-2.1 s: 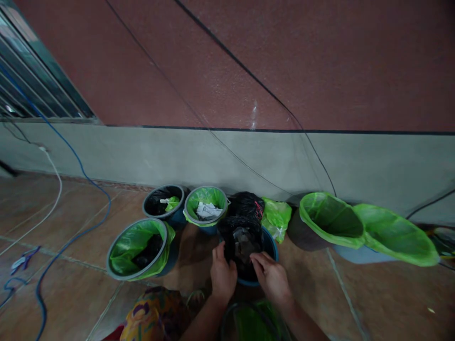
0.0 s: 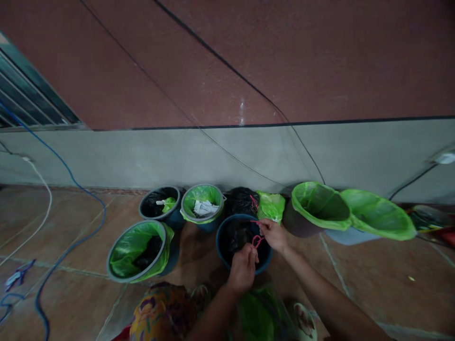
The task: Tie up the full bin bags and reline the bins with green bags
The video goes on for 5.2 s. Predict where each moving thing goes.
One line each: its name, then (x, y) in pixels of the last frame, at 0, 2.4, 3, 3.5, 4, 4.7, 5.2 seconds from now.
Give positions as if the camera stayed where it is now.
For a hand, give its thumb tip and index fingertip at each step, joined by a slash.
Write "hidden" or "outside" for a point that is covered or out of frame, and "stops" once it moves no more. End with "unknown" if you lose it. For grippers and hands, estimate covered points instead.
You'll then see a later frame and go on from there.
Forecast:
black bin bag with red drawstring: (242, 241) (247, 248) (246, 249) (247, 253) stops
left hand: (254, 246)/(257, 261) (250, 227)/(254, 236) (249, 235)/(250, 235) (245, 234)/(245, 235) (243, 233)/(243, 235) (243, 232)/(244, 242) (253, 236)/(251, 235)
right hand: (258, 223)/(257, 225) (258, 220)/(255, 215) (255, 241)/(255, 243) (247, 235)/(241, 236) (247, 230)/(242, 231) (259, 225)/(255, 227) (245, 230)/(243, 232)

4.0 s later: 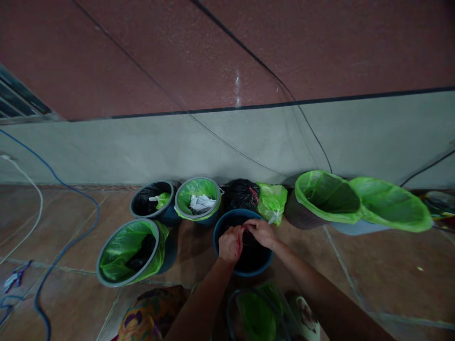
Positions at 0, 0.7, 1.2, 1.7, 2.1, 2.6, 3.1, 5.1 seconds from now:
black bin bag with red drawstring: (247, 251) (248, 249) (248, 253) (246, 251) (245, 251) (247, 251) (248, 251) (242, 239)
left hand: (241, 231)/(242, 233) (241, 231)/(242, 242) (252, 234)/(250, 233) (249, 237)/(250, 237) (247, 232)/(246, 233) (242, 236)/(246, 235) (241, 231)/(241, 230) (242, 254)/(244, 250)
right hand: (246, 227)/(241, 228) (259, 222)/(255, 223) (243, 229)/(241, 230) (247, 223)/(243, 233) (251, 235)/(247, 238) (251, 230)/(244, 230) (244, 230)/(240, 234) (244, 252)/(243, 242)

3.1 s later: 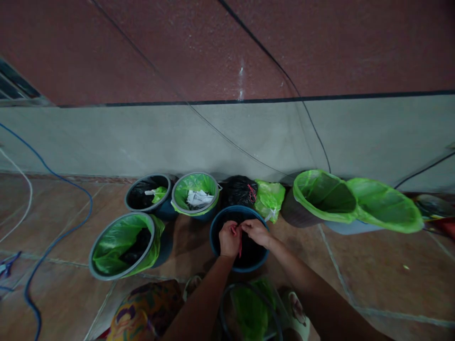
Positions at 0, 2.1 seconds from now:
black bin bag with red drawstring: (245, 248) (238, 236)
left hand: (238, 227)/(239, 227) (238, 251)/(240, 246)
right hand: (241, 227)/(237, 231) (240, 249)/(239, 238)

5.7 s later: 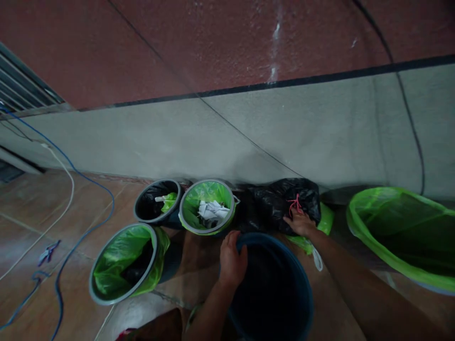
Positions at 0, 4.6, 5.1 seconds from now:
black bin bag with red drawstring: (293, 203) (303, 231) (303, 231)
left hand: (242, 246)/(241, 233) outside unknown
right hand: (285, 217)/(289, 208) outside/(266, 333) unknown

